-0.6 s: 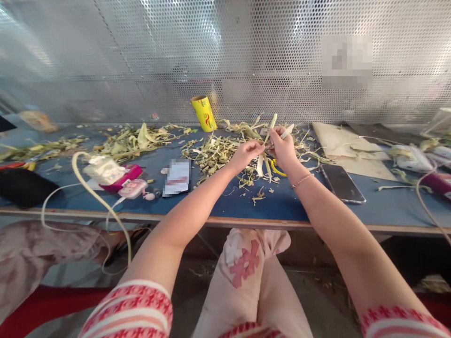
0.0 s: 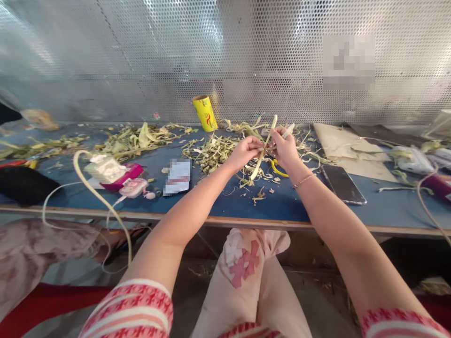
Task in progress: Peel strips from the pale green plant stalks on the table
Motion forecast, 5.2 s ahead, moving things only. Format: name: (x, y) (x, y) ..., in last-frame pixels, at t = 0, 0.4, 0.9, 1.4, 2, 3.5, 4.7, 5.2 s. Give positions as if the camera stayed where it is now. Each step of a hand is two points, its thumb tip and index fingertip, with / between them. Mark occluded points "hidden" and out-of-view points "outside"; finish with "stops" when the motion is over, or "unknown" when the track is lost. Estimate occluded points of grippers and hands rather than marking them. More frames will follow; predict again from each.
pale green plant stalk: (265, 146) (266, 145) (271, 146) (270, 150) (266, 148) (256, 141) (253, 143) (252, 141)
left hand: (263, 150)/(261, 146) (264, 148)/(260, 146) (263, 154)/(269, 147) (260, 140)/(269, 150) (268, 155)/(266, 153) (253, 137)/(250, 138) (256, 144)/(254, 141) (252, 147)/(253, 142)
right hand: (269, 128)/(273, 134) (267, 129)/(273, 135) (272, 131)/(280, 137) (271, 134)/(279, 141) (268, 134)/(273, 141) (273, 131)/(268, 143) (259, 147)/(252, 147) (248, 157)/(249, 147)

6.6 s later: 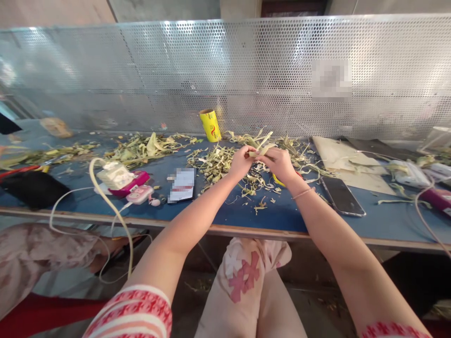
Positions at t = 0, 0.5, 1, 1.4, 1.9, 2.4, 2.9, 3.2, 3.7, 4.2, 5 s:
left hand: (257, 157)/(257, 154) (268, 160)/(262, 156) (259, 151)/(256, 152) (259, 150)/(254, 153) (266, 159)/(263, 160) (259, 148)/(258, 155) (263, 151)/(260, 157) (261, 149)/(256, 156) (264, 155)/(259, 157) (264, 159)/(260, 157) (261, 158)/(259, 155)
right hand: (256, 156)/(258, 162) (263, 147)/(266, 158) (267, 149)/(263, 145) (265, 153)/(260, 138) (262, 153)/(258, 154) (272, 146)/(265, 143) (277, 145)/(276, 138) (263, 154)/(263, 153) (262, 155)/(262, 156) (268, 153)/(270, 154) (259, 155)/(258, 156)

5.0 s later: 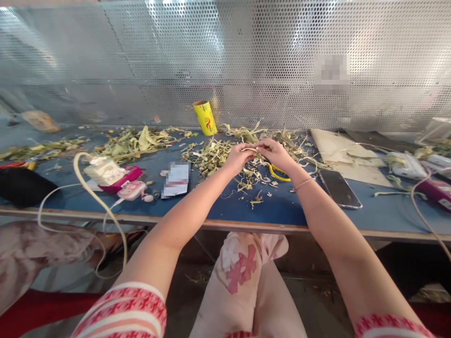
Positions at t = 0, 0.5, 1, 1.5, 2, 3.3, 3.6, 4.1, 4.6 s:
right hand: (255, 148)/(254, 150) (256, 145)/(262, 148) (252, 151)/(256, 149) (264, 152)/(264, 143) (271, 146)/(271, 141) (250, 151)/(259, 157) (255, 149)/(265, 156) (252, 150)/(267, 153) (257, 146)/(270, 149)

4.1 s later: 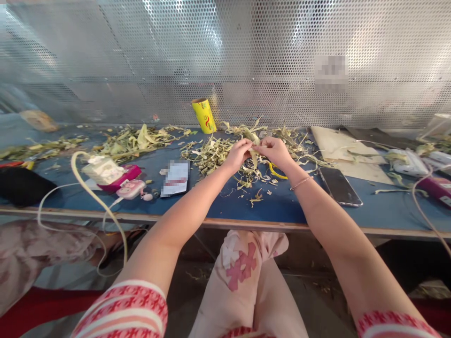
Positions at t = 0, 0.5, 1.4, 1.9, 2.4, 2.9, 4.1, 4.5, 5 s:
pale green plant stalk: (253, 148) (259, 143) (258, 143) (256, 143) (257, 142) (256, 142) (245, 147) (250, 141) (246, 143)
left hand: (253, 143)/(252, 146) (260, 146)/(256, 145) (254, 141)/(253, 143) (253, 141)/(252, 142) (255, 143)/(255, 138) (256, 143)/(255, 140) (238, 139)/(240, 145) (243, 136)/(242, 143) (231, 129)/(233, 135)
right hand: (252, 148)/(267, 151) (256, 143)/(270, 147) (260, 141)/(266, 138) (259, 143)/(265, 139) (257, 142)/(263, 139) (258, 139)/(263, 139) (250, 145)/(243, 141) (260, 139)/(255, 134) (254, 145)/(253, 133)

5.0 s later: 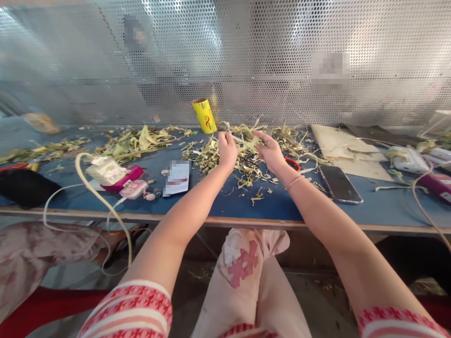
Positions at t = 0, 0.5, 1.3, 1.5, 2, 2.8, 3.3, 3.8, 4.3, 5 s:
pale green plant stalk: (246, 142) (241, 142) (248, 139) (252, 140) (259, 142) (257, 137) (261, 140) (254, 140) (250, 140) (254, 139)
right hand: (254, 144)/(253, 132) (250, 146)/(248, 131) (257, 140)/(259, 142) (253, 140)/(256, 150) (262, 135)/(260, 142) (261, 131)/(260, 137) (268, 128)/(266, 136) (257, 138)/(258, 142) (251, 140)/(255, 144) (258, 136)/(262, 143)

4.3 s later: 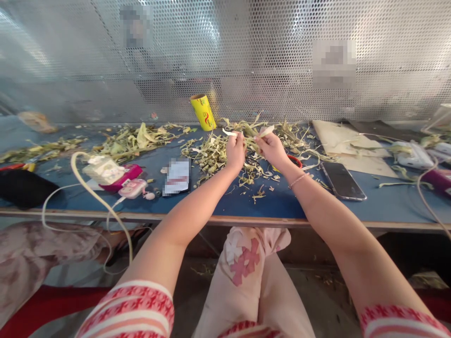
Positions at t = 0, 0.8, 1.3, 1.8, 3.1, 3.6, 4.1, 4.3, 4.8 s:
pale green plant stalk: (251, 137) (255, 136) (254, 133) (255, 135) (260, 137) (255, 137) (257, 136) (259, 136) (262, 138)
left hand: (240, 129)/(245, 139) (252, 132)/(249, 140) (246, 129)/(248, 133) (248, 129)/(249, 137) (260, 137)/(257, 151) (252, 131)/(251, 144) (258, 135)/(255, 146) (262, 138)/(255, 151) (265, 143)/(259, 152)
right hand: (252, 136)/(256, 141) (259, 132)/(264, 140) (258, 129)/(261, 135) (261, 133)/(263, 139) (264, 134)/(268, 141) (258, 137)/(260, 142) (261, 136)/(262, 140) (261, 136)/(264, 141) (264, 135)/(269, 141)

